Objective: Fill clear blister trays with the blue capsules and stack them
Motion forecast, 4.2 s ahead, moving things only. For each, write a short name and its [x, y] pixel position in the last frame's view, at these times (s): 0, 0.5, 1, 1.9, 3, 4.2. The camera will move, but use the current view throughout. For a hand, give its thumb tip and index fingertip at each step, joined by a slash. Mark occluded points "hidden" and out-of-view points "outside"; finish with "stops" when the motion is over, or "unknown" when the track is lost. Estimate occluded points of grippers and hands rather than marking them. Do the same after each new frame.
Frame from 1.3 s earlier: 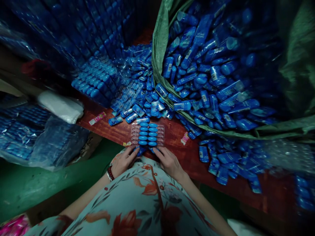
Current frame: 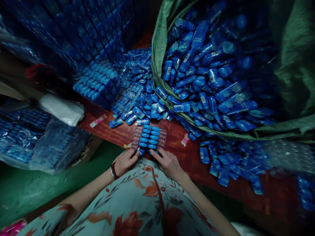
left hand: [137, 159]/[142, 152] [142, 155]/[143, 155] [142, 155]/[147, 150] [138, 150]/[147, 143] [128, 127]/[131, 126] [130, 127]/[138, 123]
right hand: [160, 157]/[149, 150] [155, 156]/[147, 148] [155, 156]/[147, 149] [156, 155]/[149, 149] [130, 113]/[131, 109] [166, 137]/[168, 133]

